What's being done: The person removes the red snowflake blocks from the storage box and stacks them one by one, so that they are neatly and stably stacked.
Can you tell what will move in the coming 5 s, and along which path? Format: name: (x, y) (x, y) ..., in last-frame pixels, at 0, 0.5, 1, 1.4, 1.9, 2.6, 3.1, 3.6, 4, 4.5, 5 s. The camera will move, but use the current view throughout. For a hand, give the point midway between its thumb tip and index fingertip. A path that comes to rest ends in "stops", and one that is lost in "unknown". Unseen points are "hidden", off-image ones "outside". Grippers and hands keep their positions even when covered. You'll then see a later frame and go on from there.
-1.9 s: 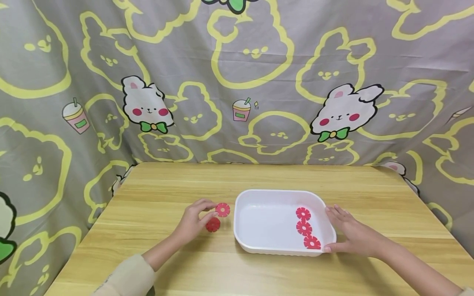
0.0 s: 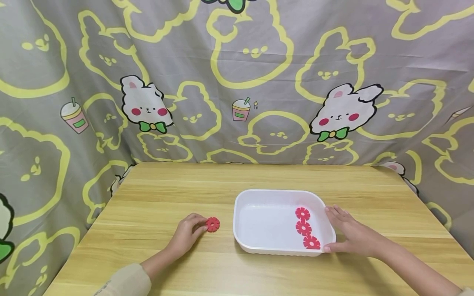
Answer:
red snowflake block: (304, 228) (304, 228) (304, 228) (304, 228) (304, 228) (304, 228) (304, 228) (304, 228) (304, 228) (302, 230) (294, 232)
left hand: (207, 227) (207, 227) (207, 219) (219, 213) (242, 209) (286, 217) (300, 225) (299, 228) (300, 227) (298, 230) (292, 230)

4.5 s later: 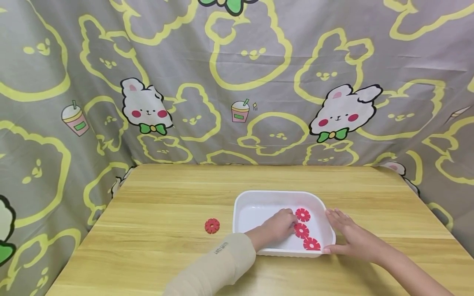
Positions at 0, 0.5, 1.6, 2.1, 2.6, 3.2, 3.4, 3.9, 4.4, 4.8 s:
red snowflake block: (301, 231) (293, 233) (273, 214) (257, 211) (242, 215) (222, 217) (217, 219) (211, 222) stops
left hand: (298, 231) (291, 231) (269, 216) (253, 213) (238, 217) (217, 220) (212, 222) (207, 226) stops

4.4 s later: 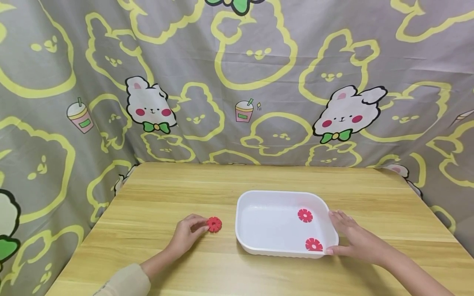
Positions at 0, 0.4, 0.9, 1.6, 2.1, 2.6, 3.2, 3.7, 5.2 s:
left hand: (208, 228) (208, 228) (207, 223) (234, 202) (266, 199) (297, 206) (318, 220) (319, 244) (312, 247)

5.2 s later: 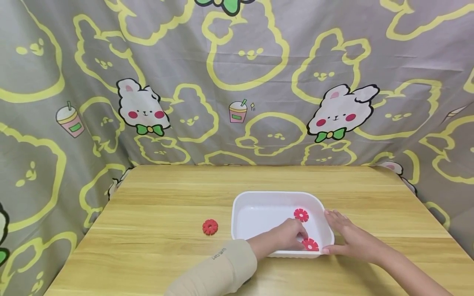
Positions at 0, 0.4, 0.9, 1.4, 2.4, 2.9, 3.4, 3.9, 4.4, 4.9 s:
red snowflake block: (310, 245) (311, 245) (310, 246) (309, 246) (288, 229) (278, 221) (267, 218) (247, 213) (225, 211) (212, 219)
left hand: (308, 247) (309, 249) (306, 248) (306, 247) (284, 230) (274, 223) (262, 220) (242, 215) (220, 214) (207, 223)

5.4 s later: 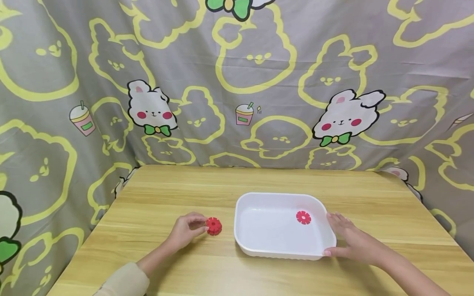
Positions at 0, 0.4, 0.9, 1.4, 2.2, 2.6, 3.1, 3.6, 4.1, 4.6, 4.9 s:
left hand: (208, 228) (208, 230) (208, 230) (208, 230) (215, 208) (232, 202) (259, 202) (288, 206) (306, 206) (303, 217) (300, 221)

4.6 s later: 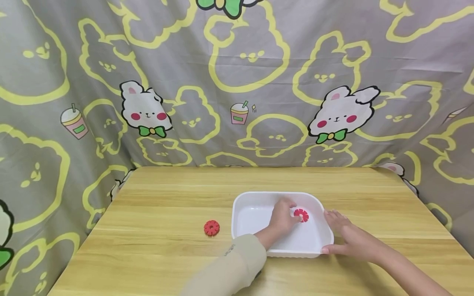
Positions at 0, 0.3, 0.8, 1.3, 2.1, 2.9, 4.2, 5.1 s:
red snowflake block: (301, 215) (301, 215) (301, 216) (299, 219) (294, 212) (273, 210) (225, 211) (211, 226)
left hand: (300, 215) (297, 219) (297, 220) (297, 219) (292, 213) (269, 212) (221, 214) (206, 229)

